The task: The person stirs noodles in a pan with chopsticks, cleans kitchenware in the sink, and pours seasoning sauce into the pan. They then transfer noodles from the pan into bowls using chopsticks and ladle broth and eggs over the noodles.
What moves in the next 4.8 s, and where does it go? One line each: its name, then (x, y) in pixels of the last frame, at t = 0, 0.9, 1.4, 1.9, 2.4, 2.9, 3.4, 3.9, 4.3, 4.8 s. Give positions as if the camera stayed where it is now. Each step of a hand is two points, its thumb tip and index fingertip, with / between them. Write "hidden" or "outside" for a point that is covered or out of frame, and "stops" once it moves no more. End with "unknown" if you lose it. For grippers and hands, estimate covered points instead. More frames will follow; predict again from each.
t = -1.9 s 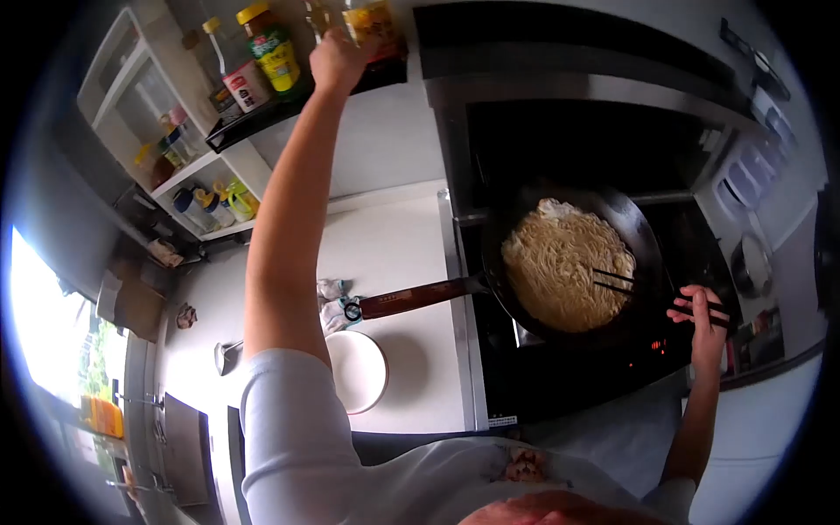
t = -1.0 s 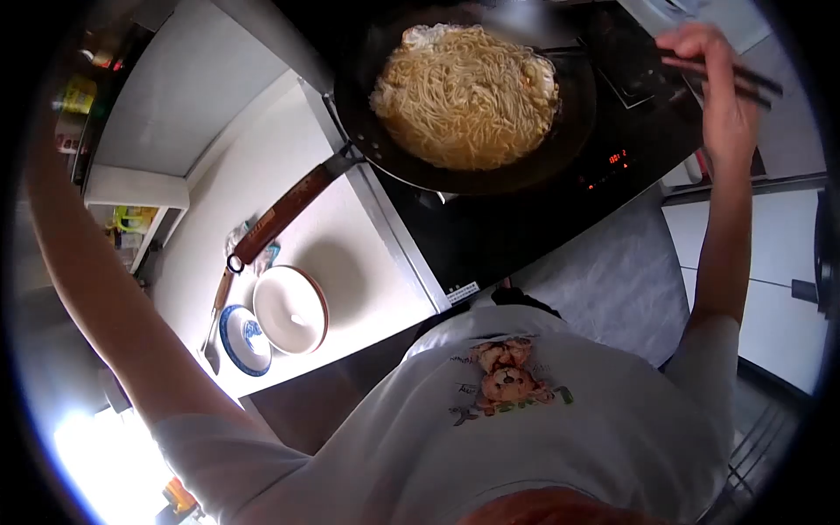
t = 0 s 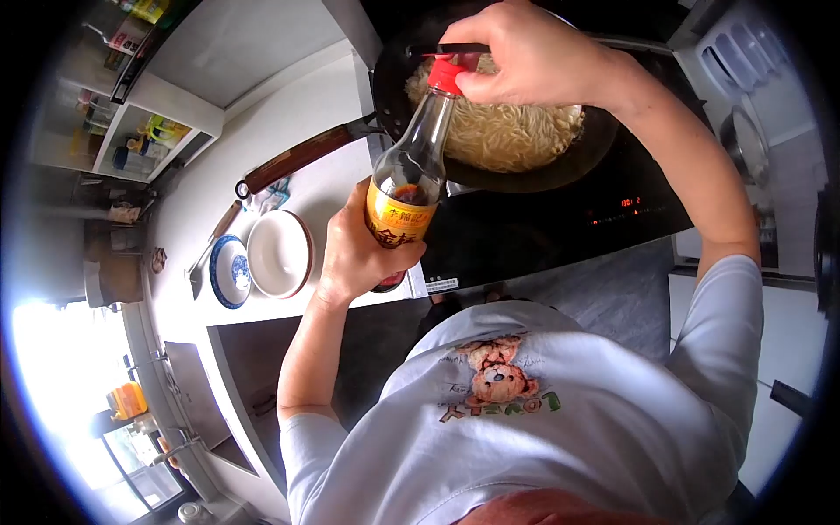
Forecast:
long black chopsticks: (453, 49) (574, 86) (614, 106) (606, 107) (564, 79) (595, 72) (578, 60) (557, 65) (556, 73) (569, 49)
soy sauce bottle with red cap and yellow label: (408, 181) (394, 155) (387, 140) (386, 118) (368, 132) (371, 126) (366, 108) (236, 105) (96, 73) outside
batch of cooked noodles: (505, 129) (505, 129) (505, 129) (505, 129) (495, 98) (501, 105) (498, 101) stops

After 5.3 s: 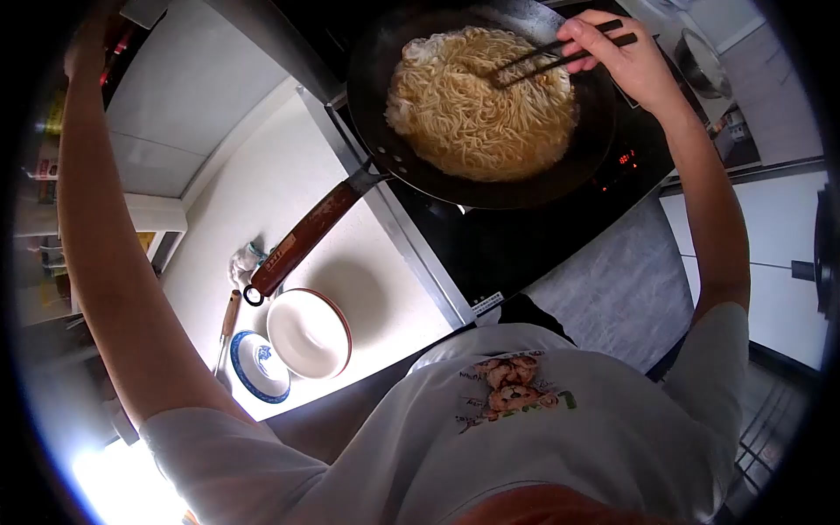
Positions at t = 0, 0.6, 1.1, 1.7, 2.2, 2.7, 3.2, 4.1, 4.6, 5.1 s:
long black chopsticks: (562, 54) (609, 100) (697, 148) (640, 137) (582, 33) (545, 53) (555, 76) (574, 78) (563, 54) (598, 62)
plain white bowl: (307, 333) (307, 333) (307, 333) (307, 333) (307, 333) (307, 333) (307, 332) (370, 308) (368, 263) (360, 253)
right hand: (583, 14)/(575, 28) (659, 67)/(636, 70) (765, 129)/(752, 129) (746, 124)/(725, 122) (617, 16)/(597, 19) (589, 23)/(574, 21) (594, 30)/(576, 35) (604, 34)/(587, 41) (587, 8)/(572, 20) (630, 23)/(614, 30)

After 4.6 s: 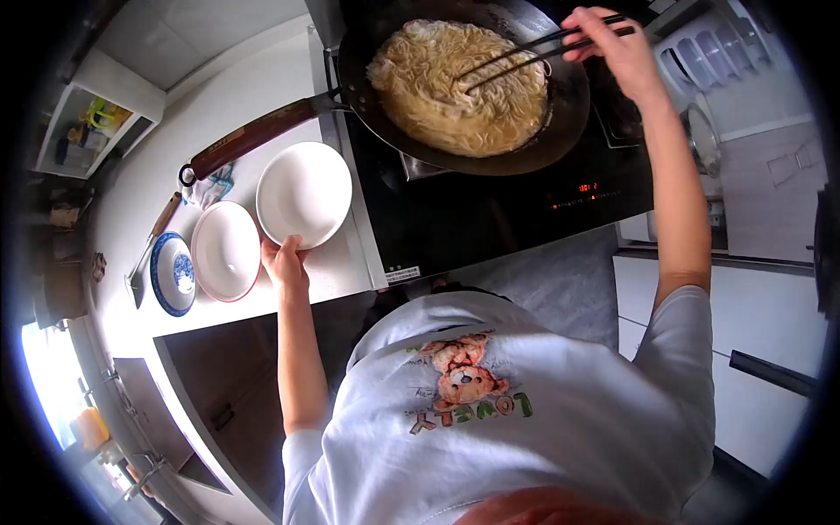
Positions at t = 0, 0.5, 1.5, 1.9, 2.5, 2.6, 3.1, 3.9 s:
long black chopsticks: (545, 49) (576, 64) (599, 79) (571, 88) (533, 68) (555, 61) (526, 61) (524, 57)
red-rimmed white bowl: (226, 251) (226, 251) (220, 268) (188, 276) (196, 271) (195, 271) (198, 274) (244, 224)
batch of cooked noodles: (459, 88) (461, 86) (455, 83) (448, 82) (438, 73) (439, 78) (448, 80) (441, 79)
left hand: (295, 236)/(287, 219) (247, 275)/(262, 268) (214, 314)/(211, 297) (180, 320)/(178, 306) (186, 318)/(182, 302) (185, 318)/(180, 301) (186, 323)/(182, 304) (200, 279)/(203, 239)
right hand: (579, 14)/(565, 24) (616, 37)/(601, 44) (646, 53)/(628, 53) (601, 65)/(585, 74) (577, 36)/(562, 44) (594, 31)/(581, 37) (561, 38)/(547, 48) (583, 53)/(565, 62)

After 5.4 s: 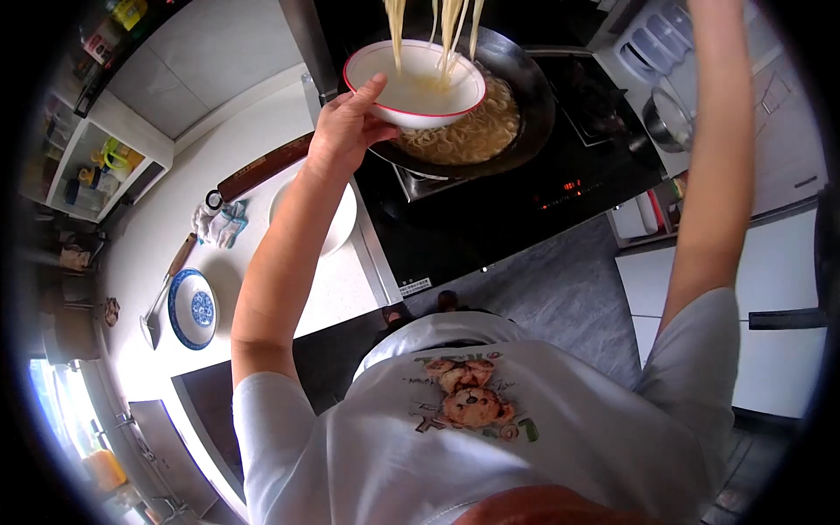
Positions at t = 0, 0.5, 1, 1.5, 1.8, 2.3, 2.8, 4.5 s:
long black chopsticks: hidden (575, 42) (538, 68) (521, 66) (545, 83) (492, 85) (477, 78) hidden
red-rimmed white bowl: (415, 84) (404, 84) (389, 107) (324, 126) (325, 134) (320, 145) (317, 156) (421, 83)
batch of cooked noodles: (470, 133) (470, 133) (470, 133) (470, 133) (450, 105) (441, 98) (425, 100) (475, 133)
portion of cooked noodles: (440, 26) (413, 89) (398, 113) (335, 127) (335, 134) (329, 143) (325, 152) (426, 90)
left hand: (380, 77)/(388, 97) (367, 90)/(379, 97) (343, 121)/(357, 122) (274, 154)/(289, 147) (270, 161)/(281, 151) (265, 175)/(278, 163) (259, 191)/(268, 174) (384, 83)/(394, 94)

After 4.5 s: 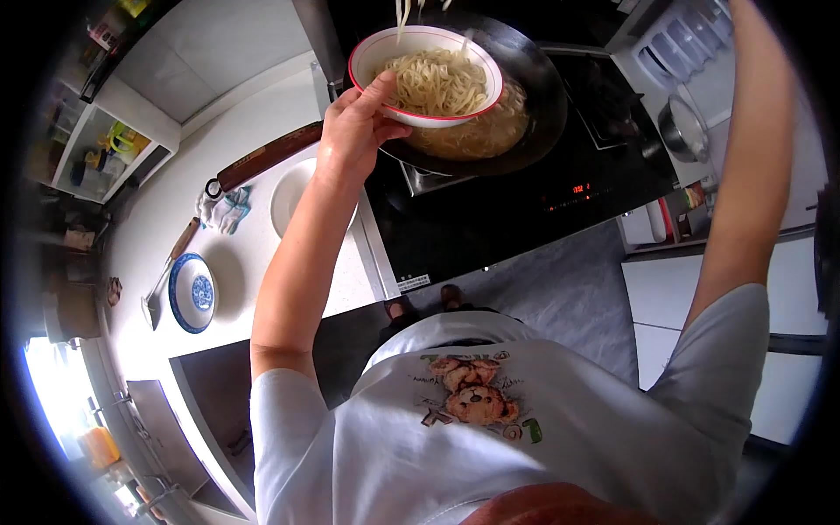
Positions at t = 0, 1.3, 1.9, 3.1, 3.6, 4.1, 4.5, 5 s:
long black chopsticks: hidden (551, 65) (508, 78) (495, 45) (521, 37) (555, 28) (588, 21) (527, 75)
red-rimmed white bowl: (425, 76) (361, 109) (347, 122) (343, 160) (395, 129) (409, 112) (420, 99) (400, 165)
batch of cooked noodles: (479, 131) (491, 99) (466, 98) (455, 97) (520, 120) stops
portion of cooked noodles: (430, 84) (366, 113) (354, 125) (350, 162) (401, 134) (414, 117) (424, 104) (407, 168)
left hand: (385, 76)/(397, 87) (299, 140)/(312, 127) (279, 152)/(293, 140) (277, 195)/(291, 178) (342, 145)/(358, 145) unknown

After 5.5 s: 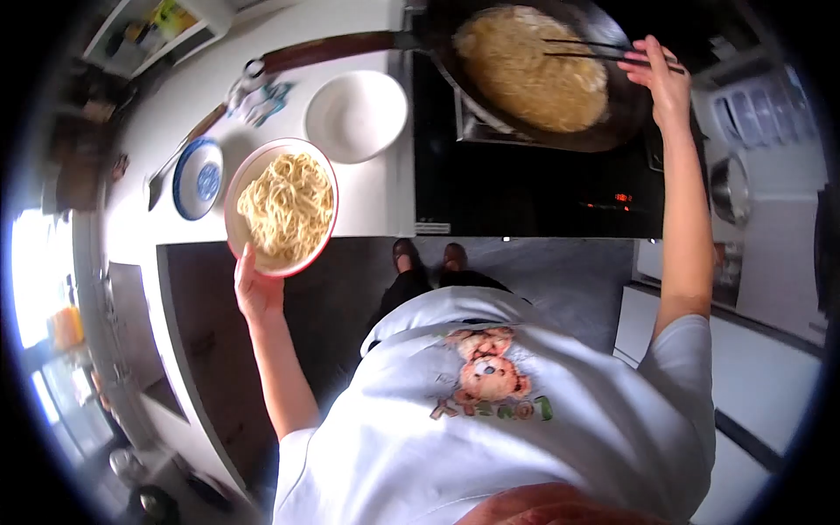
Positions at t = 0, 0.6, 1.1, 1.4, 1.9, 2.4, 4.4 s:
long black chopsticks: (613, 52) (619, 60) (602, 67) (578, 62) (566, 56) (580, 45) hidden
plain white bowl: (356, 115) (356, 115) (356, 115) (354, 100) (359, 101) (338, 110) (560, 27)
red-rimmed white bowl: (281, 207) (255, 179) (257, 161) stops
batch of cooked noodles: (532, 68) (532, 68) (528, 66) (514, 73) (497, 77) (502, 54) outside
portion of cooked noodles: (285, 206) (256, 177) (261, 157) stops
left hand: (247, 249)/(254, 225) (242, 212)/(249, 207) (268, 204)/(280, 202) (336, 152)/(343, 151) (338, 163)/(340, 150) (312, 171)/(321, 159) (503, 8)/(497, 35)
right hand: (651, 41)/(637, 44) (679, 49)/(662, 50) (639, 51)/(625, 58) (619, 41)/(607, 52) (603, 34)/(594, 47) (623, 39)/(612, 47) unknown

